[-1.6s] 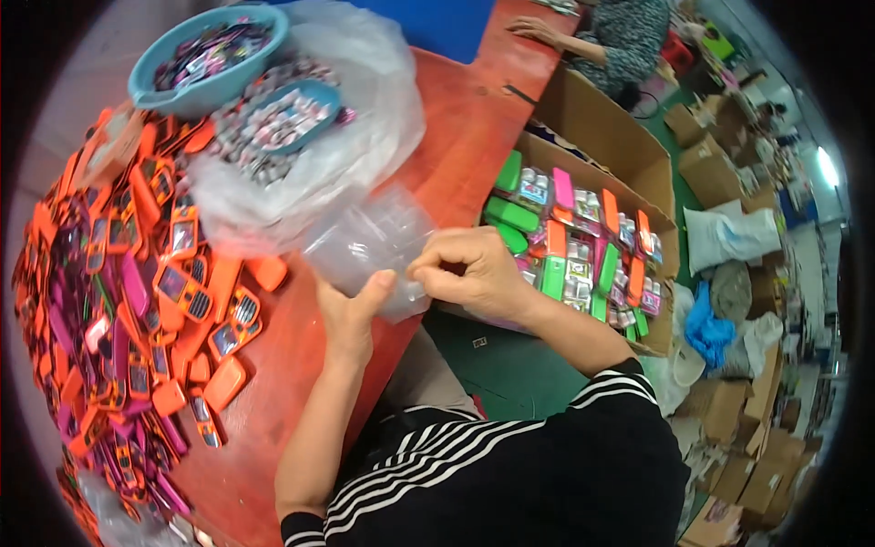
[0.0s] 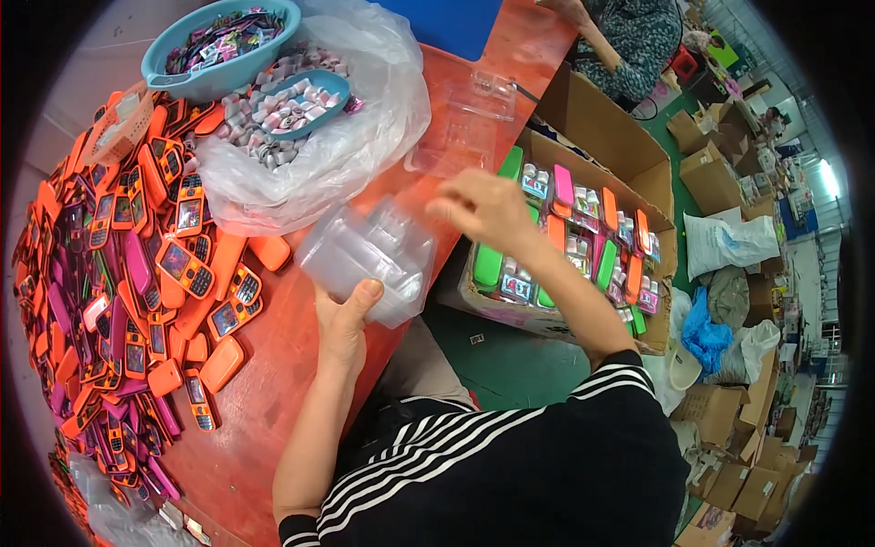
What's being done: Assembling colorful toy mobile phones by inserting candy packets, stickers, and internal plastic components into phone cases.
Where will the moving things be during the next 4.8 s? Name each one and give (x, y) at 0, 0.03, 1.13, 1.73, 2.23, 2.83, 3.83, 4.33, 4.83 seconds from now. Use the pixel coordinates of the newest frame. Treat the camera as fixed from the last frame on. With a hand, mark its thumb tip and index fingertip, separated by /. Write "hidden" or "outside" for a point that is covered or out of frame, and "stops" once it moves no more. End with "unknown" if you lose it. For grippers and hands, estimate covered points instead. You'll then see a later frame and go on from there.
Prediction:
stack of clear plastic trays: (369, 260) (369, 262) (320, 332) (286, 376) (284, 390) (259, 442) (255, 499) (256, 505) (260, 540)
clear plastic tray: hidden hidden hidden (378, 245) (376, 221) stops
clear plastic tray: hidden hidden hidden hidden hidden (309, 333) (284, 381) stops
left hand: (374, 281)/(340, 243) (374, 282)/(338, 243) (326, 359)/(303, 312) (289, 401)/(266, 360) (296, 422)/(270, 373) (263, 476)/(243, 429) (264, 529)/(242, 490) (269, 531)/(241, 494) outside/(247, 534)
right hand: (436, 213)/(445, 199) (425, 236)/(429, 215) (377, 365)/(372, 330) (365, 314)/(384, 316) (328, 438)/(330, 423) (311, 393)/(324, 378) (299, 446)/(306, 444) (289, 531)/(294, 524) (267, 505)/(274, 494)

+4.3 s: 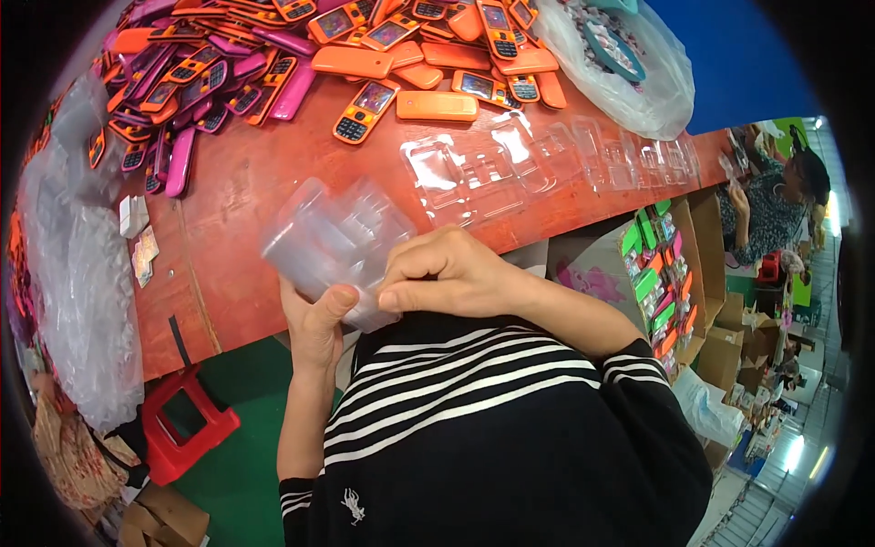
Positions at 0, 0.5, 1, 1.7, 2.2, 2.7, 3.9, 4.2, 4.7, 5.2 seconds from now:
stack of clear plastic trays: (339, 250) (251, 313) (243, 326) (199, 380) (199, 383) (197, 431) (198, 446) (215, 450) (184, 418) (198, 371)
clear plastic tray: hidden hidden hidden (237, 288) (275, 244) stops
clear plastic tray: hidden hidden hidden hidden hidden (151, 335) (217, 264) stops
clear plastic tray: hidden hidden hidden hidden hidden hidden (128, 366) (163, 287) (139, 322) (139, 322)
left hand: (347, 287)/(307, 232) (244, 353)/(227, 297) (263, 368)/(239, 300) (208, 404)/(185, 362) (222, 412)/(197, 361) (211, 456)/(188, 418) (210, 464)/(191, 439) (223, 479)/(209, 445) (199, 467)/(186, 429) (197, 423)/(187, 355)
right hand: (386, 303)/(390, 301) (333, 266)/(361, 259) (297, 374)/(299, 360) (255, 333)/(269, 324) (249, 426)/(250, 400) (174, 386)/(171, 377) (151, 403)/(154, 395) (142, 348)/(148, 341) outside unknown

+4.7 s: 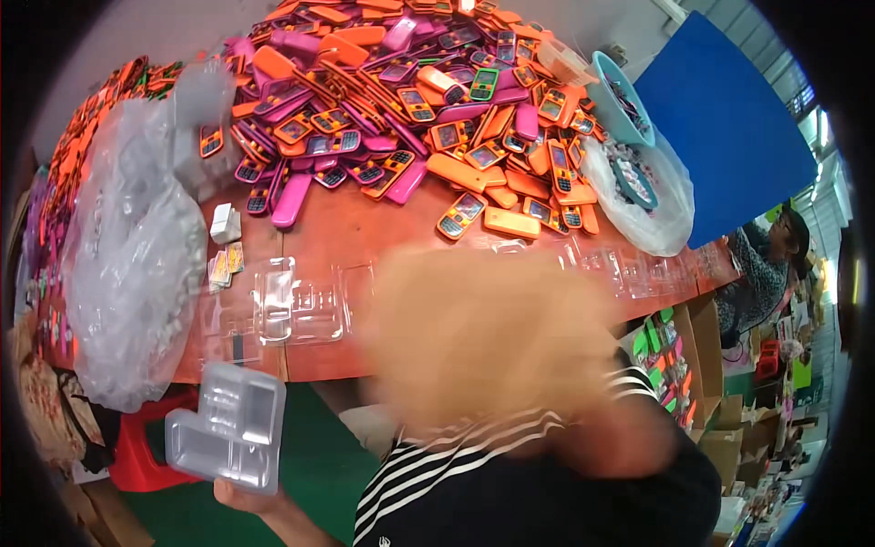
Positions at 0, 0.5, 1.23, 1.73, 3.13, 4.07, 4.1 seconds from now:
stack of clear plastic trays: (230, 429) (285, 384) (344, 336) (416, 290) (136, 161) (148, 158) (148, 158)
left hand: (218, 485)/(221, 443) (254, 436)/(258, 372) (289, 379)/(302, 333) (374, 331)/(366, 288) (124, 181)/(100, 215) (328, 163)/(325, 149) (329, 161)/(323, 148)
right hand: (614, 453)/(499, 430) (768, 421)/(741, 432) unknown

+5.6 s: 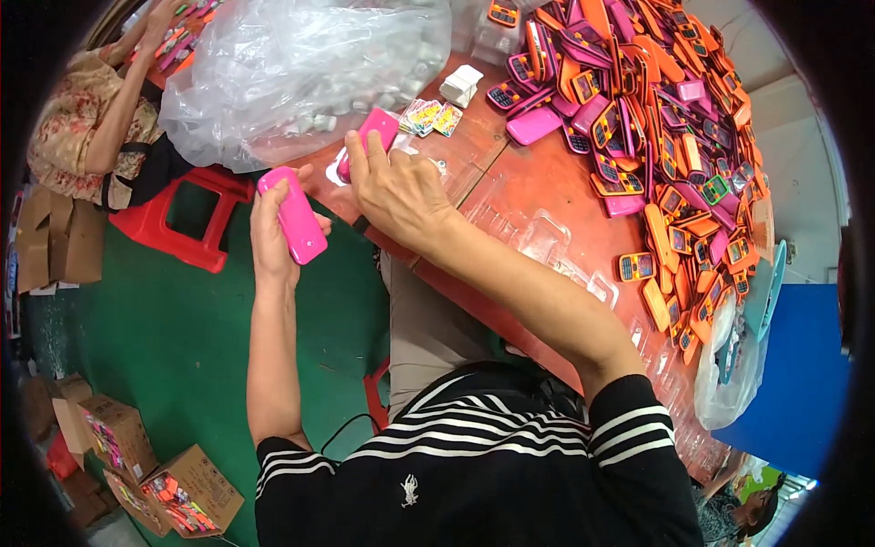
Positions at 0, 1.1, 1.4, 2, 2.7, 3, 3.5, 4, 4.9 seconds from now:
pink toy phone: (293, 215) (470, 193) (456, 196) stops
pink toy phone: (536, 124) (536, 124) (533, 127) (539, 252) stops
orange toy phone: (637, 267) (637, 267) (637, 267) (637, 267) (624, 268) (634, 305) (591, 310) stops
orange toy phone: (655, 305) (655, 305) (655, 305) (655, 305) (655, 305) (655, 305) (655, 305) (648, 296) (631, 345)
left hand: (275, 182)/(295, 171) (442, 233)/(437, 197) (480, 258)/(470, 198) (464, 263)/(460, 205) (514, 314)/(535, 248) (520, 324)/(540, 259) (524, 326)/(545, 254) (551, 367)/(592, 305) (596, 402)/(638, 345)
right hand: (360, 177)/(363, 136) (491, 163)/(496, 143) (543, 134)/(531, 116) (555, 272)/(542, 244) (629, 272)/(620, 252) (627, 313)/(641, 298) (599, 337)/(625, 307) (644, 303)/(655, 279) (690, 294)/(706, 301)

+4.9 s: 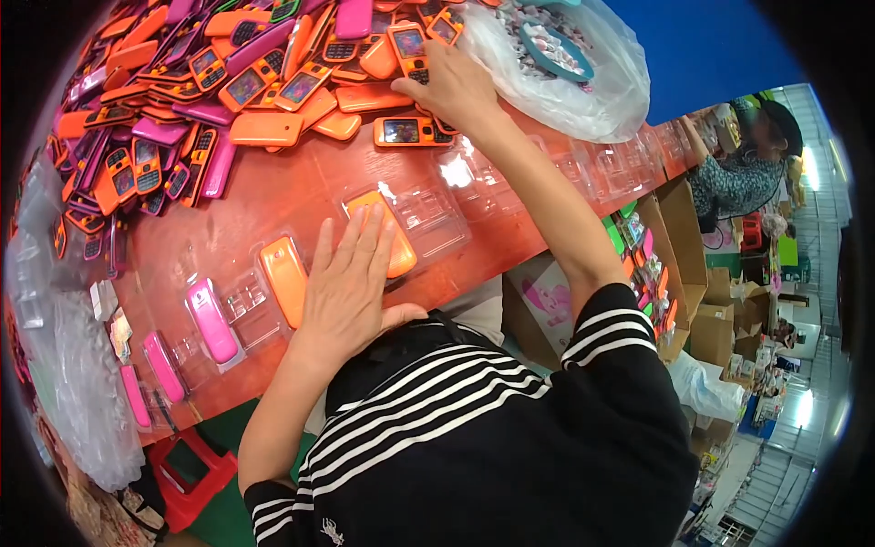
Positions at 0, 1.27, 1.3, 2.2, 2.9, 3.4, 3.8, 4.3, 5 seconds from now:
orange toy phone: (412, 52) (467, 180) stops
left hand: (418, 313)/(381, 220) (412, 281)/(384, 209) (408, 274)/(378, 200) (222, 0)/outside outside outside outside outside outside
right hand: (398, 79)/(432, 53) (444, 150)/(448, 134) (424, 135)/(425, 119) (292, 13)/(268, 13) outside outside outside outside outside

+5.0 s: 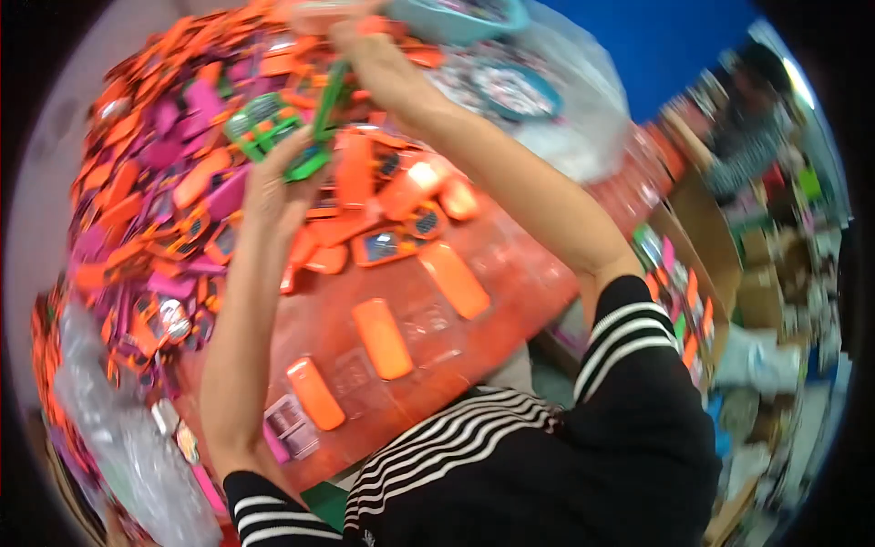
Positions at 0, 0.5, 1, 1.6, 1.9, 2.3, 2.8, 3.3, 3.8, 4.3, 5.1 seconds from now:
green toy phone: (284, 134) (519, 192) (527, 223) (470, 219) (479, 223) (545, 244) (603, 214) (577, 206) stops
green toy phone: (260, 141) (494, 180) (505, 217) (449, 212) (454, 216) (518, 227) (533, 240) (564, 256) (633, 185) (617, 180) (617, 180)
green toy phone: (330, 98) (574, 213) (590, 211) (576, 232) (528, 238) (531, 236) stops
orange toy phone: hidden (421, 189) (421, 189) (421, 189) (421, 189) (421, 189) (421, 189) (421, 189) (421, 189) (421, 178) (653, 156)
left hand: (303, 131)/(308, 124) (538, 211)/(530, 205) (544, 223)/(541, 220) (474, 206)/(482, 211) (462, 209)/(490, 211) (535, 227)/(550, 236) (548, 223)/(551, 240) (551, 213)/(579, 261) (432, 195)/(428, 163) (416, 191)/(407, 146) (525, 257)/(549, 224)
right hand: (332, 27)/(330, 73) (607, 189)/(579, 207) (607, 225)/(587, 212) (602, 251)/(604, 233) (558, 265)/(555, 249) (579, 255)/(594, 217) (626, 232)/(625, 216) (602, 243)/(594, 221) (647, 204)/(650, 191) (620, 209)/(617, 191) (668, 162)/(668, 161)

